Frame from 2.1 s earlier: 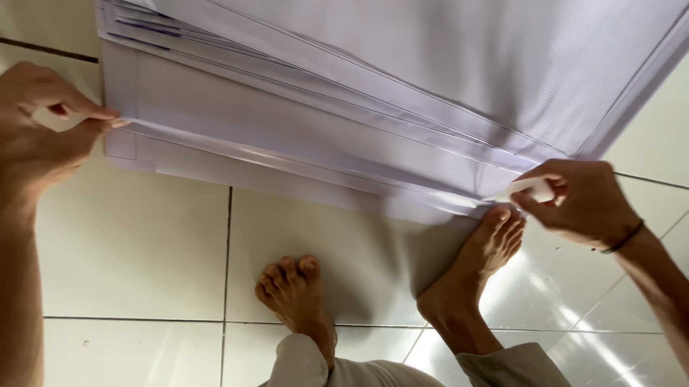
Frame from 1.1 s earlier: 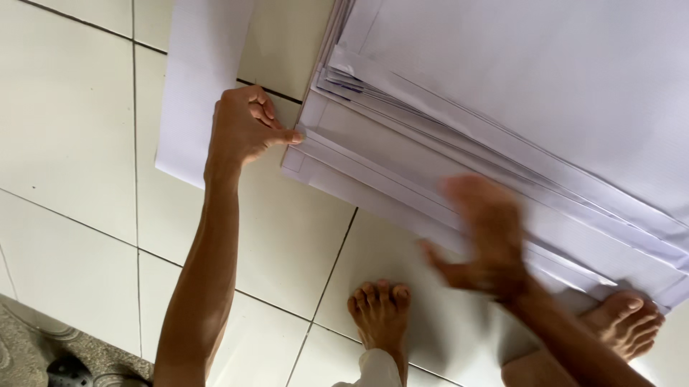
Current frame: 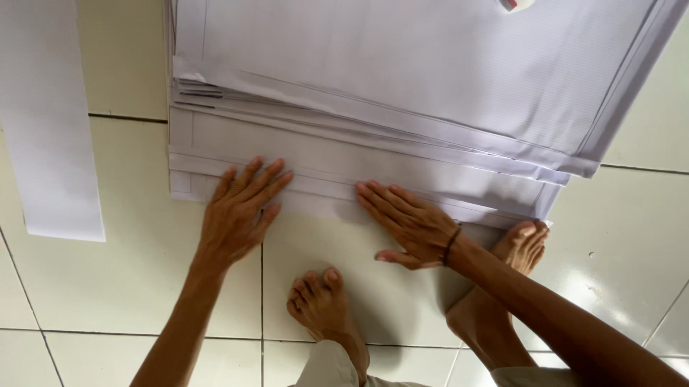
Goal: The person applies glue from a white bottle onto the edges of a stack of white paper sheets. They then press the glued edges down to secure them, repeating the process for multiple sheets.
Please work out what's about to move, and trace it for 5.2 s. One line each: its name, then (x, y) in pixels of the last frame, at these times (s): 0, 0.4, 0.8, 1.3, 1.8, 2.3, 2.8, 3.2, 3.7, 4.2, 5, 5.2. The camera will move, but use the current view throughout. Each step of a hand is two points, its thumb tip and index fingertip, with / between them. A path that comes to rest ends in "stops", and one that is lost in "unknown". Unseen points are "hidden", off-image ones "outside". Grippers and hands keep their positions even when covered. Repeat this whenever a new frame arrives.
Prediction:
white glue bottle: (517, 4) (517, 4) (517, 4) (517, 4) (517, 4) (517, 4) (517, 4) outside (591, 210) (589, 240) (604, 238) (603, 239)
white paper sheet: (355, 167) (355, 167) (355, 167) (355, 167) (355, 167) (355, 167) (355, 167) (355, 167) (381, 166) (368, 167) (374, 165) (377, 164)
left hand: (278, 207)/(291, 180) (227, 201)/(233, 171) (184, 194)/(186, 161) (189, 194)/(191, 169) (311, 205)/(320, 179) (289, 194)/(286, 166) (278, 204)/(269, 179) (456, 252)/(488, 211) (500, 253)/(534, 228) (493, 261)/(518, 245) (500, 259)/(531, 242) (500, 259)/(536, 239)
right hand: (375, 262)/(361, 204) (485, 278)/(481, 225) (476, 273)/(482, 221) (601, 280)/(631, 227) (538, 262)/(536, 248) (453, 302)/(448, 272) (508, 107)/(569, 56) (500, 19)/(519, 18) (569, 228)/(583, 214) (561, 245)/(572, 236) (568, 240)/(575, 235) (570, 241)/(575, 235)

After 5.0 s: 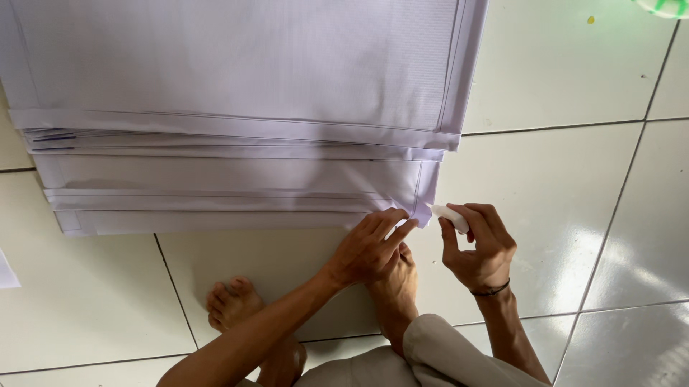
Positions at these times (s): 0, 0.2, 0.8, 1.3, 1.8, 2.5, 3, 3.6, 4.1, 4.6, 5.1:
white glue bottle: (452, 217) (453, 218) (500, 207) (508, 182) (525, 194) (521, 206) stops
stack of white sheets: (242, 70) (242, 70) (242, 70) (242, 70) (242, 70) (242, 70) (242, 70) (242, 70) (242, 70) (243, 54) (237, 29)
white paper sheet: (237, 180) (237, 179) (239, 183) (239, 183) (239, 183) (239, 183) (239, 183) (261, 187) (251, 186) stops
left hand: (395, 248)/(417, 227) (394, 248)/(419, 224) (408, 247)/(430, 219) (364, 244)/(395, 221) (308, 251)/(329, 215) (296, 245)/(319, 217) (75, 230)/(36, 206) (48, 198)/(32, 192) (98, 163)/(49, 110) (38, 139)/(29, 86) outside
right hand: (446, 220)/(448, 214) (449, 221)/(452, 215) (505, 220)/(504, 213) (499, 194)/(519, 186) (515, 199)/(535, 197) (409, 251)/(417, 212) (400, 251)/(423, 217) (427, 203)/(436, 201) (427, 170)/(447, 132) (459, 146)/(462, 122) (448, 108)/(448, 97)

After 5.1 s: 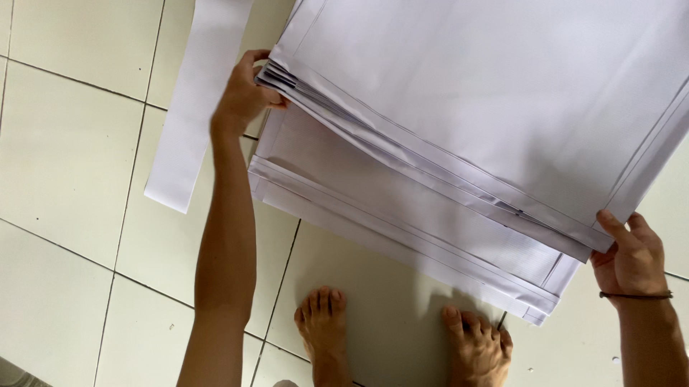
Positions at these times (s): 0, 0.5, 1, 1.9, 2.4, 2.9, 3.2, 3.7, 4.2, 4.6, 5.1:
stack of white sheets: (474, 102) (461, 132) (440, 158) (474, 157) (453, 131) (468, 109) stops
white paper sheet: (388, 247) (388, 247) (388, 247) (388, 247) (388, 247) (406, 230) (410, 230) (391, 216) (394, 219) (401, 217) (396, 223)
left hand: (279, 97)/(275, 76) (278, 106)/(269, 112) (267, 152)/(249, 147) (276, 146)/(269, 144) (278, 113)/(265, 111) (266, 178)/(255, 167) (248, 187)/(263, 144) (245, 196)/(257, 185) (251, 179)/(252, 174) (253, 175)/(253, 172) (248, 190)/(253, 188)
right hand: (604, 220)/(605, 211) (598, 280)/(606, 266) (550, 326)/(562, 313) (599, 246)/(595, 240) (608, 215)/(622, 201) (530, 312)/(552, 306) (506, 326)/(547, 311) (513, 311)/(557, 309) (523, 331)/(567, 319) (555, 323)/(569, 316) (551, 321)/(543, 310)

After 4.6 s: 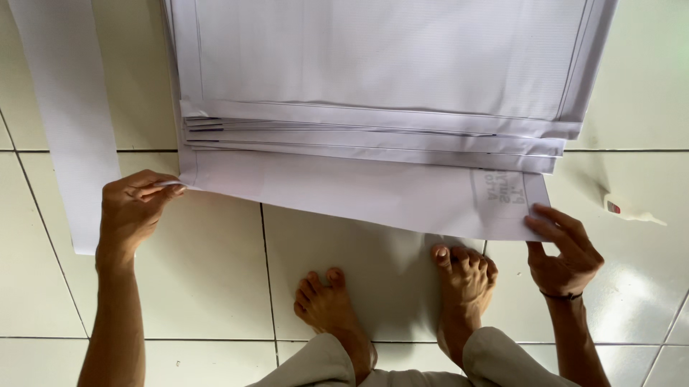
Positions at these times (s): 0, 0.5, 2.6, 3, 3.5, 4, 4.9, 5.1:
white paper sheet: (361, 191) (358, 194) (359, 182) (345, 182) (346, 181) (346, 181) (368, 183) (365, 183)
left hand: (184, 195)/(182, 192) (187, 211)/(192, 208) (198, 184)/(175, 177) (193, 190)/(173, 180) stops
right hand: (531, 233)/(543, 225) (526, 229)/(517, 222) unknown

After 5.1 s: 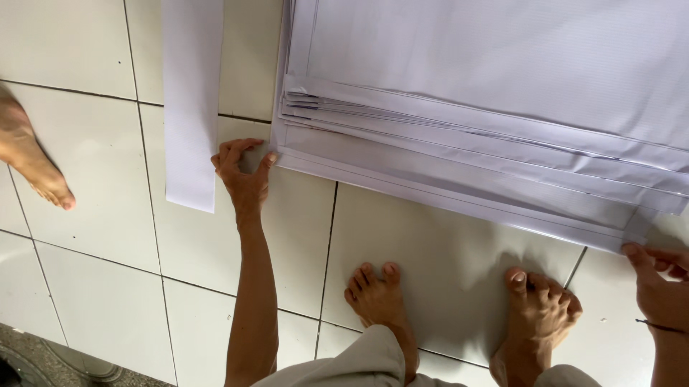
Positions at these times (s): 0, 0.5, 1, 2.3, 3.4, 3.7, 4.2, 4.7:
white paper sheet: (452, 185) (456, 183) (455, 180) (456, 176) (427, 176) (430, 165) (386, 157) (396, 172)
left hand: (277, 159)/(262, 148) (279, 160)/(266, 149) (280, 157)/(272, 148) (276, 159)/(273, 158) (277, 157)/(271, 150) (274, 159)/(266, 146) (277, 151)/(273, 144) (278, 149)/(265, 134)
right hand: (632, 250)/(644, 257) (524, 280)/(533, 281) (516, 293)/(525, 280) (635, 240)/(645, 245) (638, 246)/(681, 272) (652, 240)/outside (436, 266)/(450, 202) (288, 220)/(286, 158)

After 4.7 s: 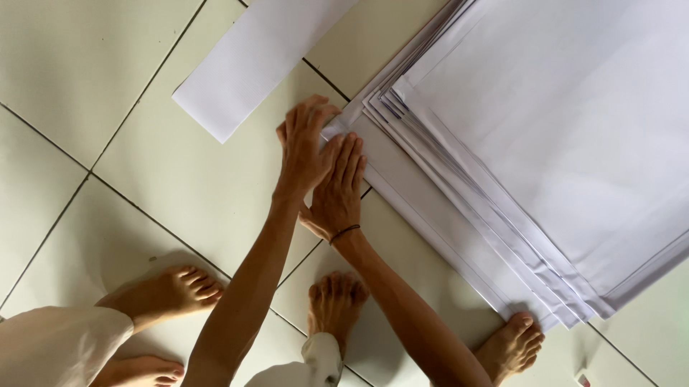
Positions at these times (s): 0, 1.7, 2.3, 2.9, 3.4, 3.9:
white glue bottle: (584, 379) (578, 333) (389, 154) (369, 153) (359, 156) (435, 238)
white paper sheet: (436, 220) (449, 237) (455, 240) (445, 226) (443, 222) (416, 201)
left hand: (340, 138)/(339, 118) (333, 151)/(340, 146) (336, 147)/(333, 150) (332, 142)/(323, 155) stops
right hand: (295, 201)/(341, 150) (558, 293)/(574, 288) (379, 167)/(395, 152) (367, 160)/(370, 150) (360, 164)/(361, 158) (434, 244)/(435, 234)

